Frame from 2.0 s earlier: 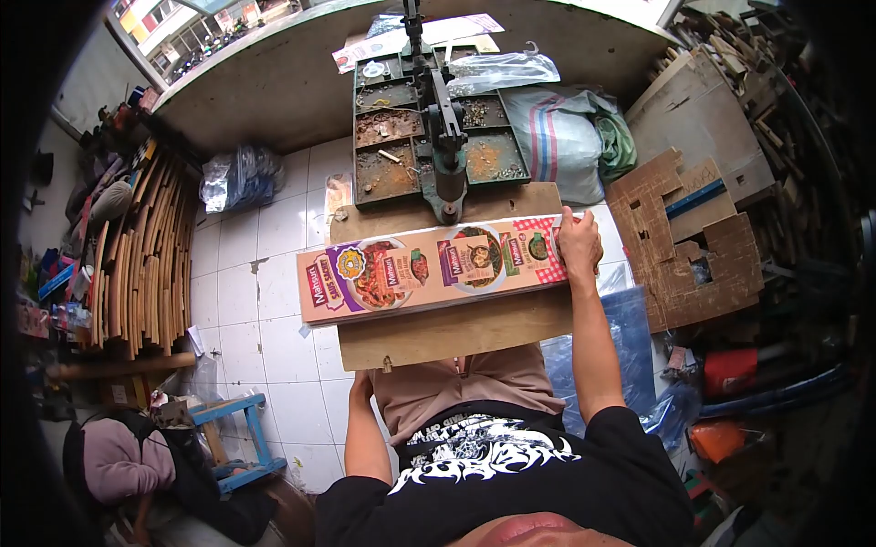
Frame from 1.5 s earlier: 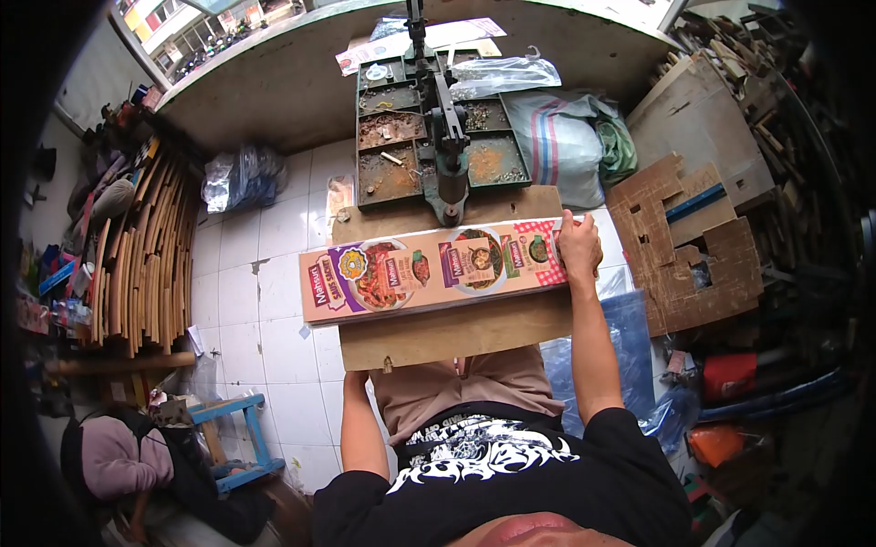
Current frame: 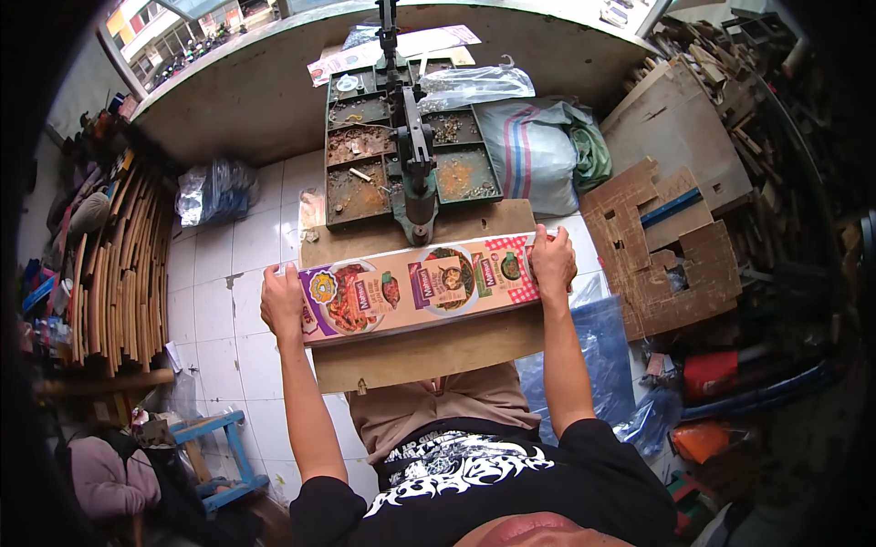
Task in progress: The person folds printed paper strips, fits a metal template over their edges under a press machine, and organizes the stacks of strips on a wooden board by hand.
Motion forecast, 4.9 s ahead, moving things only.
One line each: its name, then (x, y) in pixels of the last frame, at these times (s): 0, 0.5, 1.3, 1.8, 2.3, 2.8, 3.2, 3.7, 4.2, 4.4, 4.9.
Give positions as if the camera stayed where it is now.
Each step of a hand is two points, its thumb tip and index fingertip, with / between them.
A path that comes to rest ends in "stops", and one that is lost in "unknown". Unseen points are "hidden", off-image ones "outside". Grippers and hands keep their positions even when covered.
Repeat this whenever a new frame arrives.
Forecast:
right hand: (541, 228)/(561, 230) (543, 231)/(563, 231) (539, 229)/(559, 224) (538, 231)/(553, 225) (544, 239)/(560, 229) (470, 184)/(466, 179) (467, 180)/(461, 178) (466, 172)/(465, 171) (476, 163)/(469, 156) (468, 175)/(462, 168) (439, 210)/(433, 205)

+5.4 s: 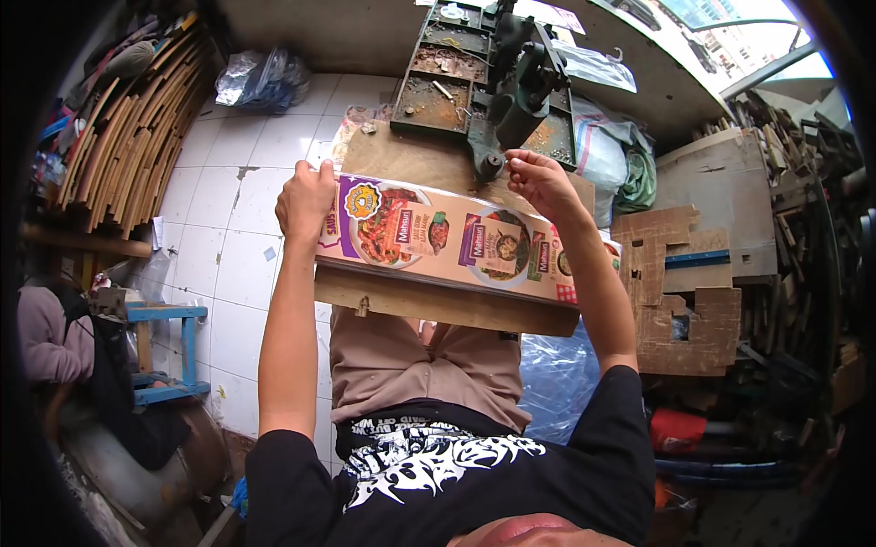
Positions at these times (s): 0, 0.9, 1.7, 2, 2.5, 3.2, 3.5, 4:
left hand: (327, 163)/(310, 173) (328, 160)/(311, 173) (305, 173)/(303, 161) (292, 189)/(289, 186) (304, 205)/(298, 202) (300, 206)/(291, 199) (308, 201)/(301, 189) (329, 196)/(333, 186)
right hand: (516, 160)/(508, 156) (501, 153)/(501, 150) (612, 264)/(622, 264) (611, 269)/(623, 269) (614, 266)/(616, 269) stops

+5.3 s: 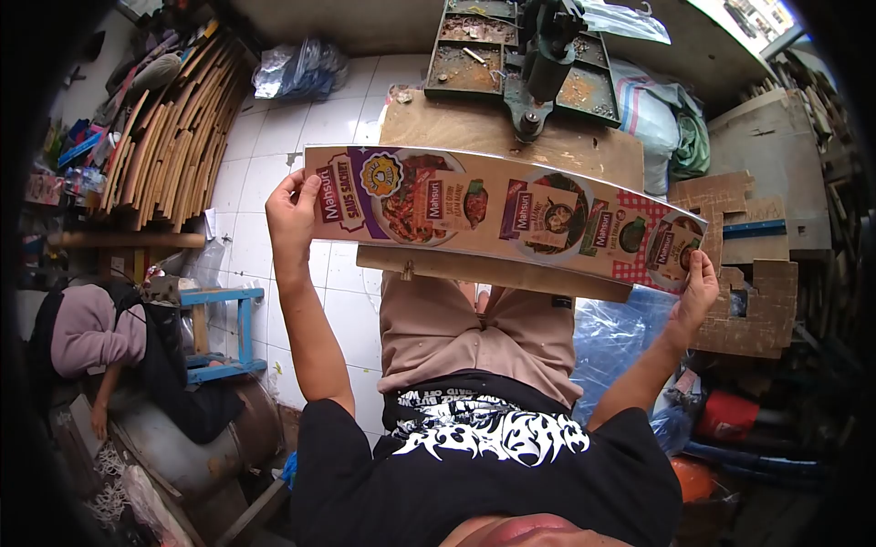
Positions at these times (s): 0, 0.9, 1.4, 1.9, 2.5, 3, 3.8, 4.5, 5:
printed strip with grey back: (506, 208) (490, 314) (535, 352) (547, 346) (561, 283) (548, 243) stops
left hand: (314, 174)/(313, 167) (250, 229)/(250, 205) (439, 268)/(433, 226) (485, 251)/(493, 209) (498, 156)/(502, 151) (491, 140)/(492, 135) stops
right hand: (697, 251)/(694, 248) (728, 372)/(703, 374) (622, 325)/(605, 336) (597, 343)/(578, 361) (605, 275)/(586, 304) (598, 248)/(586, 279) (599, 252)/(595, 290) (600, 252)/(606, 292) (599, 244)/(597, 277)

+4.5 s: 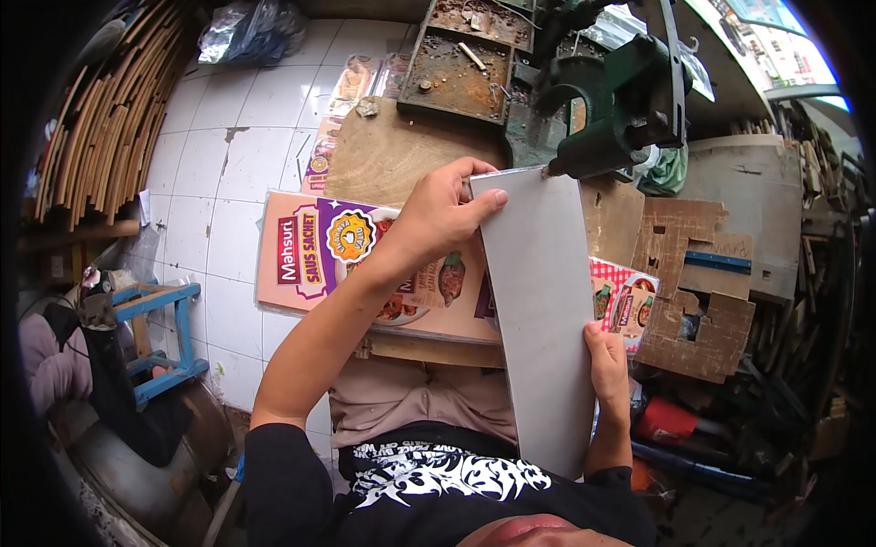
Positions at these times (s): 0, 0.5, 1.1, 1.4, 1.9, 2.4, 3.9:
printed strip with grey back: (542, 312) (543, 318) (542, 327) (544, 326) (544, 326) (545, 325) (525, 350)
left hand: (501, 195)/(493, 178) (497, 192)/(492, 180) (496, 191)/(495, 182) (496, 188)/(495, 180) (493, 186)/(492, 178) (494, 186)/(494, 176) (452, 236)/(453, 223)
right hand: (592, 322)/(590, 360) (596, 320)/(584, 347) (593, 321)/(583, 349) (593, 320)/(582, 347) (593, 317)/(586, 348) (593, 317)/(585, 348) (609, 218)/(608, 188)

